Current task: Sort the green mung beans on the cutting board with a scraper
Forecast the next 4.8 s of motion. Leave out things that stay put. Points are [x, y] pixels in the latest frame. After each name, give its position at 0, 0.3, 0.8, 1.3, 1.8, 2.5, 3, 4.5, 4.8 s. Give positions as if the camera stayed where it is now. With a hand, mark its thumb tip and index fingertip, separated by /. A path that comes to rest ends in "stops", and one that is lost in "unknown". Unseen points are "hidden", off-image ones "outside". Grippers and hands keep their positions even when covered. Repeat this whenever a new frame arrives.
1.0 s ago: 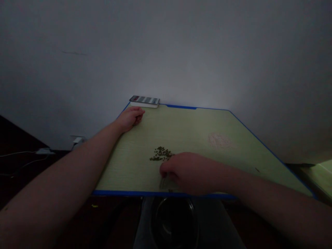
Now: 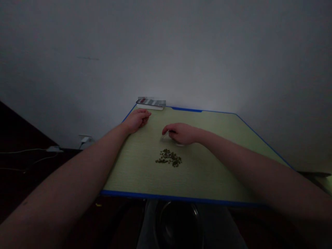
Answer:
clear plastic scraper: [171, 139] [161, 147] [167, 161] [176, 166] [151, 157] [159, 179] [210, 174] [191, 174] [189, 173]
pile of green mung beans: [170, 158] [169, 159] [172, 165] [180, 174] [182, 172] [182, 172] [182, 172] [180, 174] [179, 173]
right hand: [171, 135]/[162, 135] [161, 143]/[152, 146] [166, 154]/[156, 159] [176, 159]/[165, 162] [152, 153]/[142, 151] [164, 171]/[150, 172] [213, 169]/[202, 166] [190, 170]/[180, 172] [188, 168]/[178, 169]

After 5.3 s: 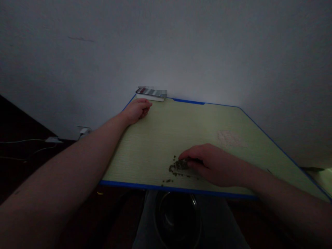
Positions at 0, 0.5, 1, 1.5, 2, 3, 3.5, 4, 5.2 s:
clear plastic scraper: [188, 167] [191, 166] [187, 166] [185, 169] [183, 165] [164, 172] [156, 184] [180, 177] [210, 184]
pile of green mung beans: [180, 166] [180, 166] [180, 165] [180, 165] [180, 164] [186, 163] [190, 163] stops
right hand: [190, 163]/[179, 164] [192, 163]/[181, 164] [189, 161]/[178, 163] [186, 162]/[176, 164] [186, 159]/[176, 160] [166, 162]/[153, 168] [155, 180]/[149, 201] [186, 167]/[171, 172] [229, 189]/[211, 183]

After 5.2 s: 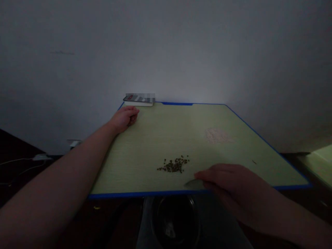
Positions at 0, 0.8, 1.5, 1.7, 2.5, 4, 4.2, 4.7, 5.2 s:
clear plastic scraper: [196, 183] [196, 164] [199, 150] [195, 144] [196, 162] [188, 167] [194, 174] [198, 178] [196, 180]
right hand: [213, 185]/[197, 182] [211, 172]/[198, 164] [208, 151]/[198, 148] [201, 143]/[193, 142] [210, 165]/[195, 160] [203, 169]/[188, 167] [215, 179]/[197, 175] [215, 188]/[199, 178] [216, 192]/[199, 183]

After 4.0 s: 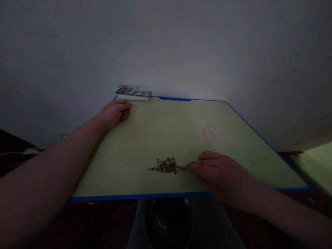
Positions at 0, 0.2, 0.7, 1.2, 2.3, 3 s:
clear plastic scraper: [184, 168] [190, 176] [194, 181] [192, 184] [191, 184] [189, 186]
right hand: [200, 171]/[184, 168] [213, 183]/[194, 178] [212, 193]/[195, 181] [214, 198]/[195, 187] [215, 198]/[196, 188] [214, 200]/[193, 190]

